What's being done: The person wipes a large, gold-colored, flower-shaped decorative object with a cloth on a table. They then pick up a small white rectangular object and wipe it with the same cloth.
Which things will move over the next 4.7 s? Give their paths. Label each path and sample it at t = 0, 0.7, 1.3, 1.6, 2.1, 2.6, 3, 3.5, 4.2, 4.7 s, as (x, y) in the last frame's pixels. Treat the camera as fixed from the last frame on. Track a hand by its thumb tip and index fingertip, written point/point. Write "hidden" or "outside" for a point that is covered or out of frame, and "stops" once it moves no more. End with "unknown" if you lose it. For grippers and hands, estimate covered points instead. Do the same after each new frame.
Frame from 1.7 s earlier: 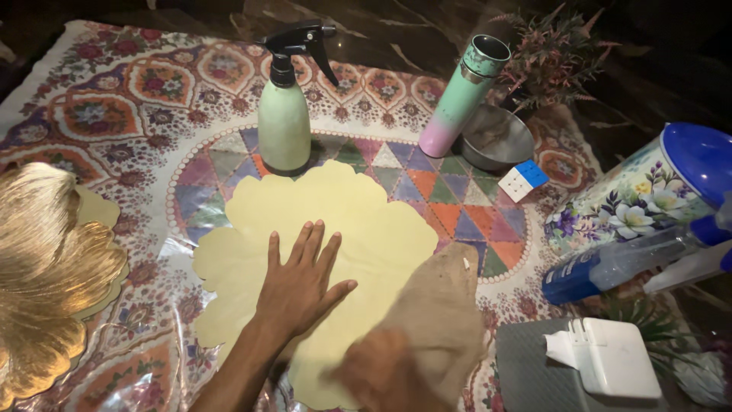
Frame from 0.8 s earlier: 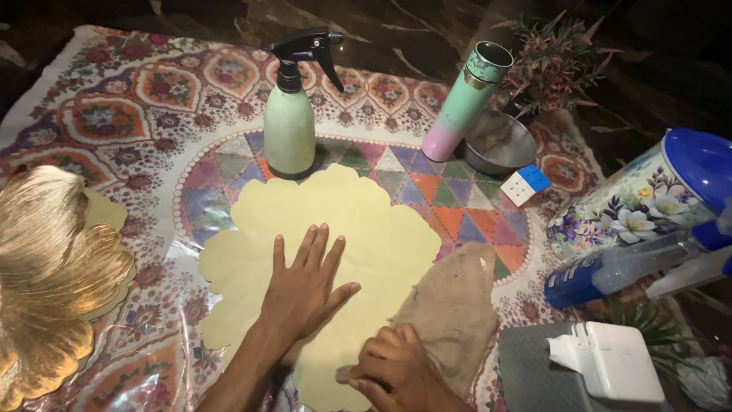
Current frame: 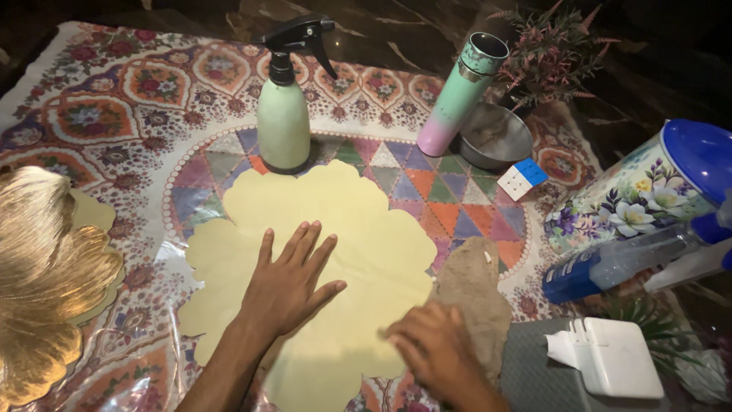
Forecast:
brown cloth: (471, 300) (466, 300) (465, 300) (466, 299) (442, 315) (433, 318) (409, 329) (404, 327) (410, 326) (458, 303)
right hand: (391, 344)/(386, 338) (388, 350)/(379, 342) (386, 351)/(379, 344) (395, 334)/(391, 326) (359, 354)/(356, 343) (337, 373)/(336, 364) (295, 402)/(304, 391) (288, 397)/(293, 384) (301, 375)/(302, 367) (387, 298)/(387, 292)

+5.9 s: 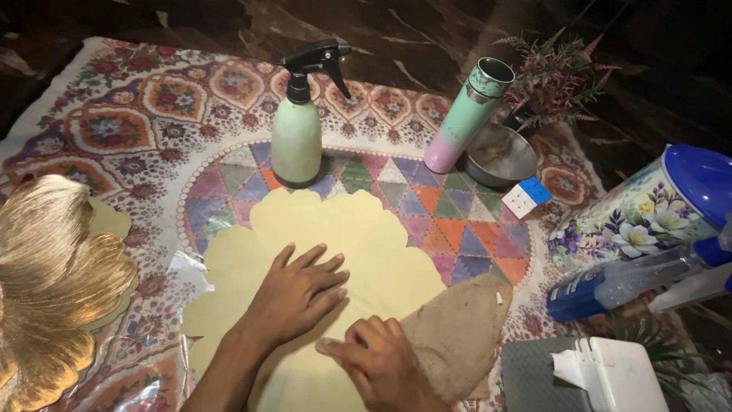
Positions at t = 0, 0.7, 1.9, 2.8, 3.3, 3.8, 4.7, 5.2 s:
gold flower-shaped placemat with pale yellow back: (318, 309) (330, 322) (337, 319) (362, 331) (366, 329) (364, 327) (346, 311) (339, 327)
brown cloth: (452, 332) (450, 337) (459, 327) (443, 321) (502, 308) (490, 302) (517, 300) (517, 300)
left hand: (341, 297)/(342, 281) (336, 272)/(338, 282) (332, 252)/(305, 214) (340, 270)/(309, 224) (355, 277)/(321, 231) (369, 286)/(343, 237) (286, 252)/(265, 214) (273, 244)/(262, 239)
right hand: (342, 359)/(327, 347) (340, 355)/(320, 334) (356, 328)/(342, 304) (334, 355)/(330, 328) (414, 284)/(428, 256) (410, 280)/(417, 253) (420, 280)/(443, 255) (423, 278)/(434, 277)

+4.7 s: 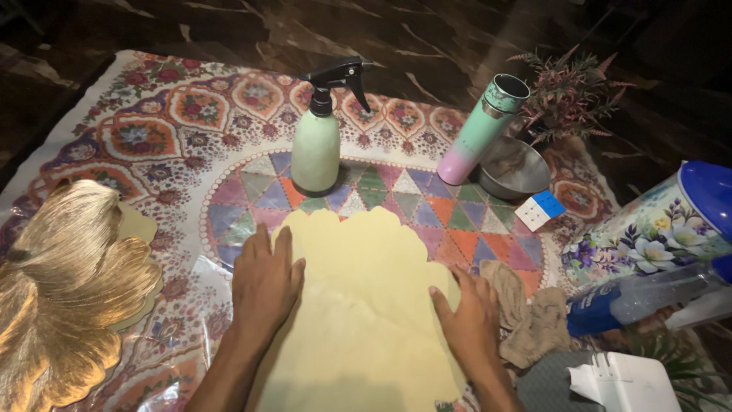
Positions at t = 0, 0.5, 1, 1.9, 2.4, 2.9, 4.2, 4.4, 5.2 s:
gold flower-shaped placemat with pale yellow back: (360, 320) (353, 337) (356, 314) (344, 280) (343, 307) (336, 308) (296, 313) (301, 312) (301, 330)
left hand: (303, 262)/(284, 224) (291, 253)/(280, 248) (287, 222)/(280, 217) (210, 282)/(210, 265) (239, 325)/(225, 298) (248, 301)/(242, 291) (240, 272)/(292, 269) (206, 271)/(263, 263) (192, 272)/(259, 258)
right hand: (433, 293)/(456, 268) (436, 290)/(447, 290) (454, 277)/(459, 278) (484, 290)/(489, 277) (449, 354)/(460, 330) (437, 317)/(440, 314) (330, 287)/(338, 265) (317, 348)/(334, 297) (289, 389)/(321, 324)

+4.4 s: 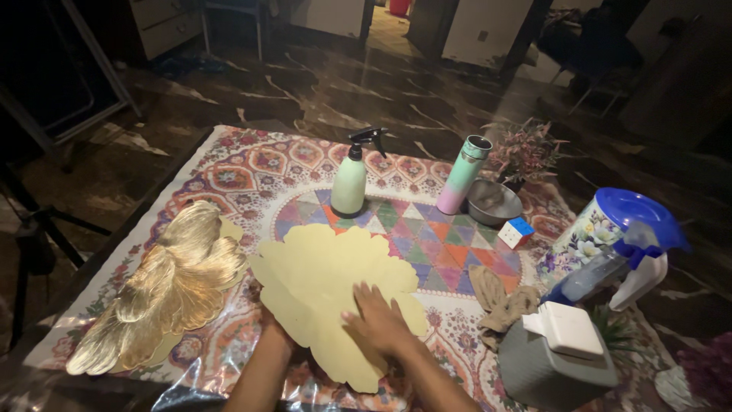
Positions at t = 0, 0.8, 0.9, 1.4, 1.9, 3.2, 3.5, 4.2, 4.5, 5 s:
gold flower-shaped placemat with pale yellow back: (335, 298) (336, 307) (341, 308) (361, 302) (377, 305) (216, 263) (156, 281) (165, 269) (172, 269) (172, 269)
left hand: (275, 262)/(310, 261) (268, 259)/(309, 255) (278, 255)/(316, 250) (361, 288)/(361, 264) (378, 313)/(375, 288) (210, 238)/(211, 233) (142, 253)/(146, 243) (185, 270)/(172, 238) (240, 288)/(235, 258) (397, 289)/(399, 261)
right hand: (347, 318)/(359, 287) (329, 341)/(350, 302) (329, 342)/(350, 303) (398, 290)/(378, 289) (401, 305)/(412, 294) (264, 286)/(293, 271) (188, 325)/(212, 290) (193, 336)/(218, 305) (271, 317)/(290, 293) (428, 287)/(446, 263)

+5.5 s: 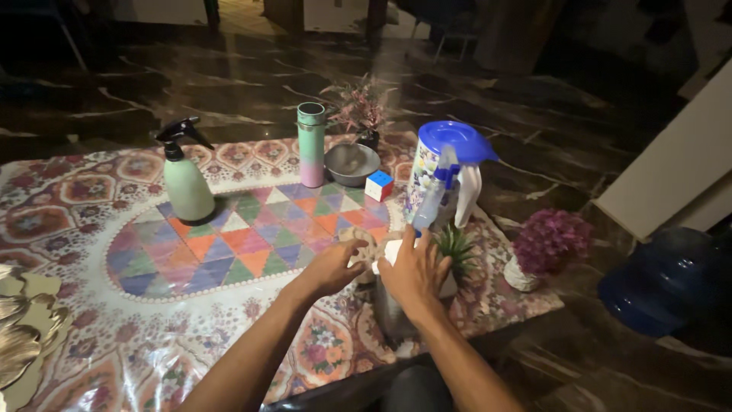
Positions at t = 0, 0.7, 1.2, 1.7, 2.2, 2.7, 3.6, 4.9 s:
brown cloth: (360, 246) (360, 246) (360, 246) (386, 253) (358, 262) (337, 264) stops
white power adapter: (395, 254) (293, 271) (265, 284) (268, 282) (264, 292) (254, 288) (261, 300) (260, 300)
left hand: (366, 266)/(363, 243) (276, 257)/(302, 261) (248, 274)/(253, 273) (256, 275)/(258, 269) (266, 288)/(253, 273) (258, 287)/(241, 271) (263, 328)/(253, 279) (263, 328)/(254, 281)
right hand: (382, 259)/(409, 224) (288, 260)/(294, 244) (287, 267)/(287, 264) (353, 261)/(367, 237) (302, 281)/(312, 276) (277, 299)/(280, 280) (284, 290)/(290, 291) (273, 308)/(287, 305)

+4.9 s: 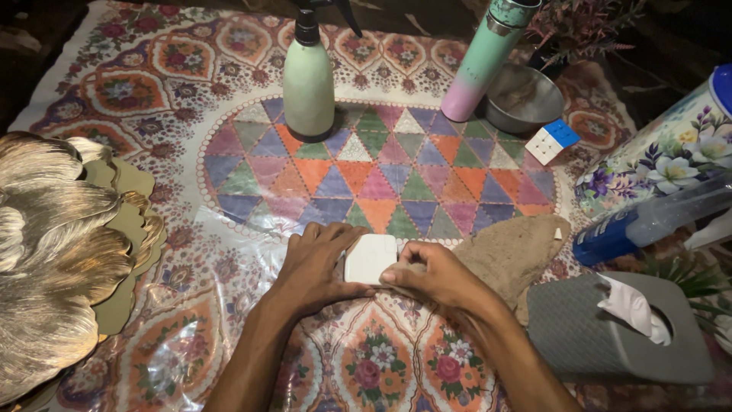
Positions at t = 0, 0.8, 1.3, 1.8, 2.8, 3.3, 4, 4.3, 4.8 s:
white power adapter: (371, 260) (370, 255) (373, 256) (376, 261) (382, 269) stops
left hand: (373, 300)/(368, 233) (374, 294)/(365, 229) (374, 299)/(368, 230) (372, 302)/(372, 238) (378, 309)/(379, 240) (380, 311)/(377, 243) (381, 310)/(375, 228) (385, 315)/(382, 227) (384, 311)/(376, 227)
right hand: (386, 275)/(401, 273) (382, 292)/(399, 265) (391, 256)/(402, 263) (387, 291)/(388, 242) (396, 241)/(404, 254) (379, 256)/(405, 256) (368, 272)/(396, 248) (391, 228)/(405, 239) (365, 286)/(402, 245)

